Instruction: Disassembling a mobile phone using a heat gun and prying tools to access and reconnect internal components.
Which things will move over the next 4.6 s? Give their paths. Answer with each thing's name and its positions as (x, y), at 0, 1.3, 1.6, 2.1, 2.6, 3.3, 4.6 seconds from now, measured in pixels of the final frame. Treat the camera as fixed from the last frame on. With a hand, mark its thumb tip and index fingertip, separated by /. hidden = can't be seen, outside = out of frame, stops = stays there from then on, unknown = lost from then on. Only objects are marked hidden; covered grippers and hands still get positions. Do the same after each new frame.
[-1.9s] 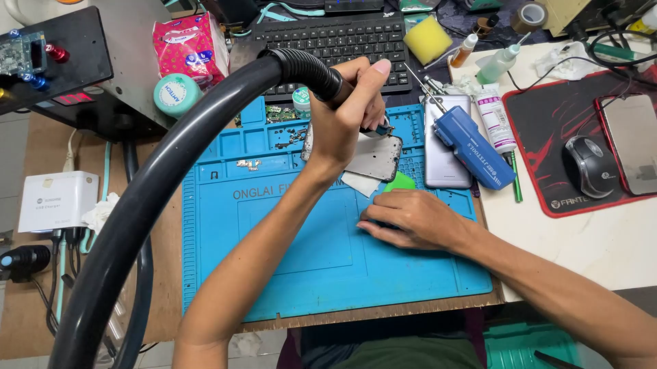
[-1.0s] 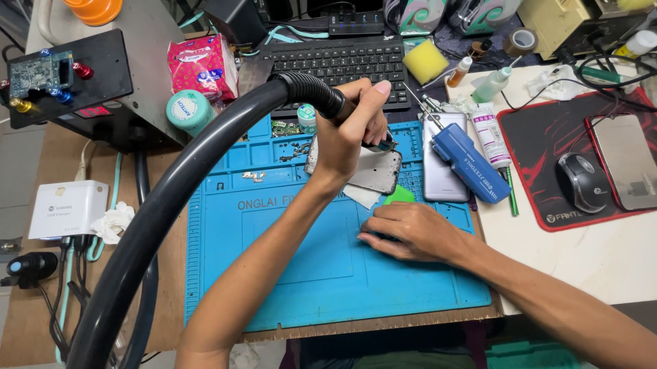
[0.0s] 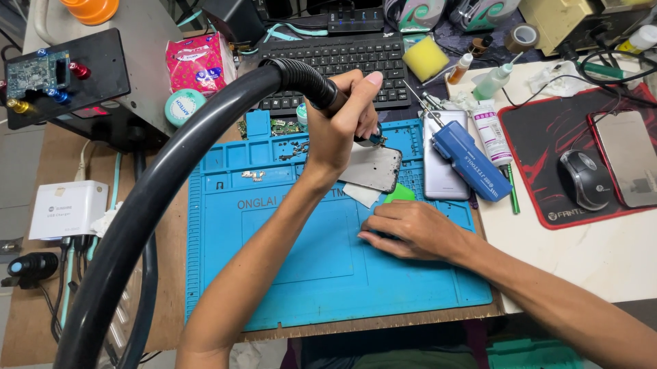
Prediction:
left hand: (377, 76)/(365, 124) (373, 73)/(351, 117) (376, 74)/(353, 119) (377, 77)/(356, 121) (373, 74)/(353, 117) (372, 73)/(354, 118) (386, 80)/(373, 125)

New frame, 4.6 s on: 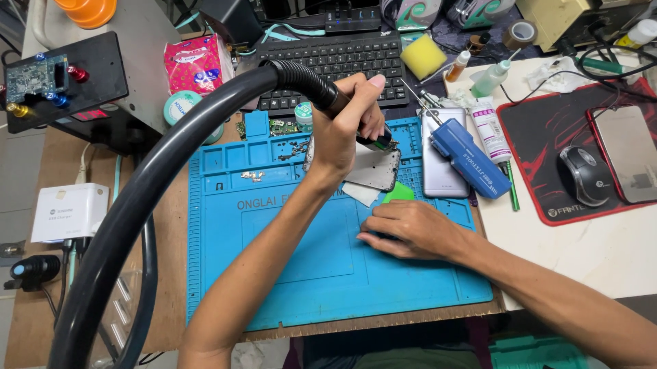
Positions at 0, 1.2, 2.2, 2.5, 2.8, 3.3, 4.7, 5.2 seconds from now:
black hot air gun with hose: (341, 105) (331, 99) (334, 99) (337, 102) (338, 104) (342, 105) (333, 100) (329, 96)
left hand: (382, 79)/(370, 125) (372, 75)/(353, 119) (375, 77)/(356, 119) (378, 79)/(359, 121) (380, 80)/(360, 122) (382, 79)/(368, 125) (375, 75)/(355, 120) (370, 74)/(351, 117)

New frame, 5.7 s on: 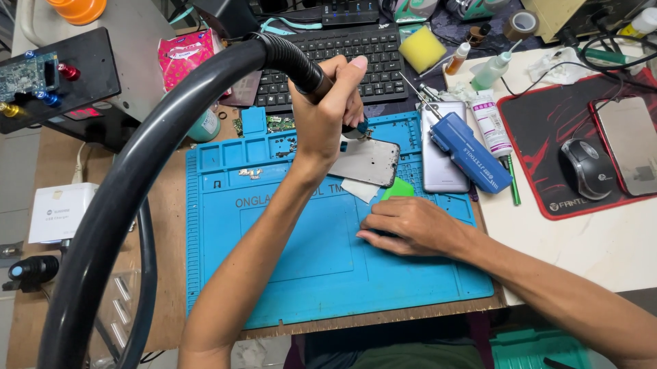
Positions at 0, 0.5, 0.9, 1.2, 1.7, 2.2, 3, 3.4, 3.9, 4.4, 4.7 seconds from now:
black hot air gun with hose: (321, 88) (323, 90) (327, 93) (332, 96) (337, 99) (339, 99) (337, 98) stops
left hand: (365, 63)/(345, 109) (367, 66)/(347, 112) (371, 69)/(352, 114) (374, 71)/(354, 115) (379, 71)/(367, 119) (380, 72)/(368, 119) (378, 71)/(365, 119) stops

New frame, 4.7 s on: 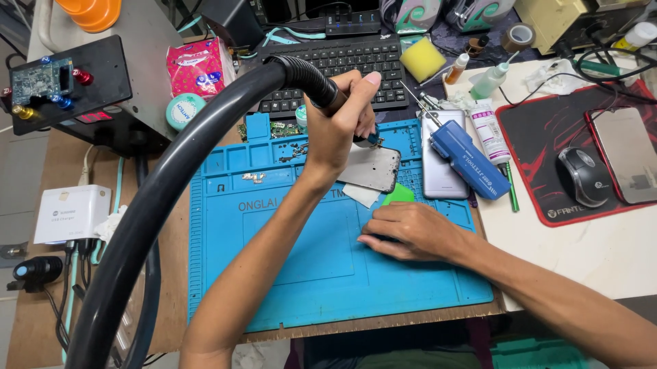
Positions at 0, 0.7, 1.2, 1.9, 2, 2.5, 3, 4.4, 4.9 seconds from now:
black hot air gun with hose: (336, 103) (340, 105) (343, 109) (338, 102) (334, 104) (168, 114) outside outside (3, 125)
left hand: (377, 76)/(364, 123) (381, 79)/(369, 125) (385, 83)/(371, 128) (378, 66)/(360, 99) (345, 66)/(350, 89) outside/(160, 96) outside outside outside/(36, 138)
right hand: (361, 238)/(369, 238) (362, 238)/(370, 236) (361, 238)/(370, 236) (362, 240)/(368, 233) (360, 241)/(365, 232) (338, 265)/(348, 253) (201, 277)/(197, 260) (194, 280)/(206, 245) (200, 268)/(213, 236)

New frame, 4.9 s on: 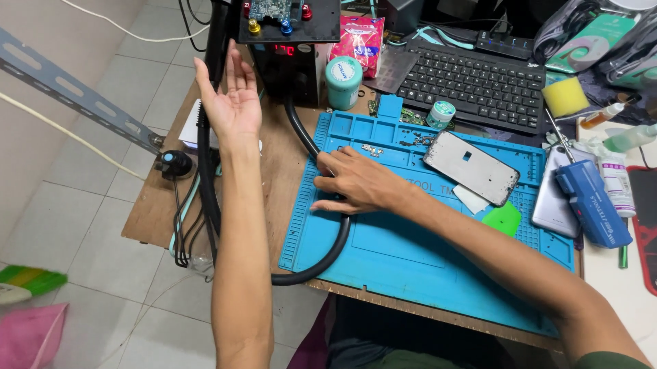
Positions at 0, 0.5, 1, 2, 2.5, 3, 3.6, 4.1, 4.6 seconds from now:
black hot air gun with hose: (219, 31) (227, 30) (238, 45) stops
gray phone screen frame: (471, 168) (471, 168) (471, 168) (461, 165) (519, 155) (541, 160) (502, 134) (446, 104) (468, 98)
blue electric glue remover tool: (593, 203) (593, 203) (593, 203) (593, 203) (593, 203) (593, 203) (601, 193) (607, 187) (587, 194)
left hand: (198, 59)/(220, 52) (201, 64)/(226, 52) (208, 75)/(236, 72) (423, 90)/(429, 92) (536, 129)/(525, 100) (575, 143)/(577, 106) (491, 97)/(511, 89) (448, 83)/(444, 76) (476, 96)/(459, 77)
right hand: (313, 210)/(328, 188) (312, 206)/(323, 185) (331, 220)/(333, 195) (454, 182)/(466, 139) (488, 176)/(536, 109) (562, 183)/(613, 118) (564, 194)/(598, 153) (571, 188)/(604, 151) (557, 205)/(578, 168)

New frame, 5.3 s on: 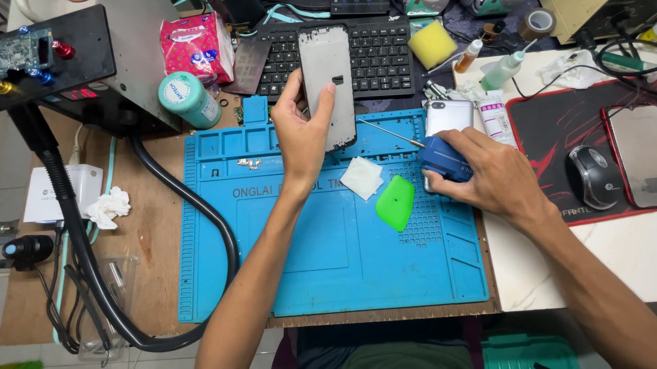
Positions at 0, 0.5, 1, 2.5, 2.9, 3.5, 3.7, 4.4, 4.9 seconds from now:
left hand: (330, 86)/(326, 64) (340, 89)/(338, 71) (337, 87)/(334, 70) (336, 80)/(332, 59) (336, 84)/(333, 64) (337, 77)/(333, 62) (316, 76)/(316, 62) (303, 79)/(303, 61) (334, 88)/(321, 58)

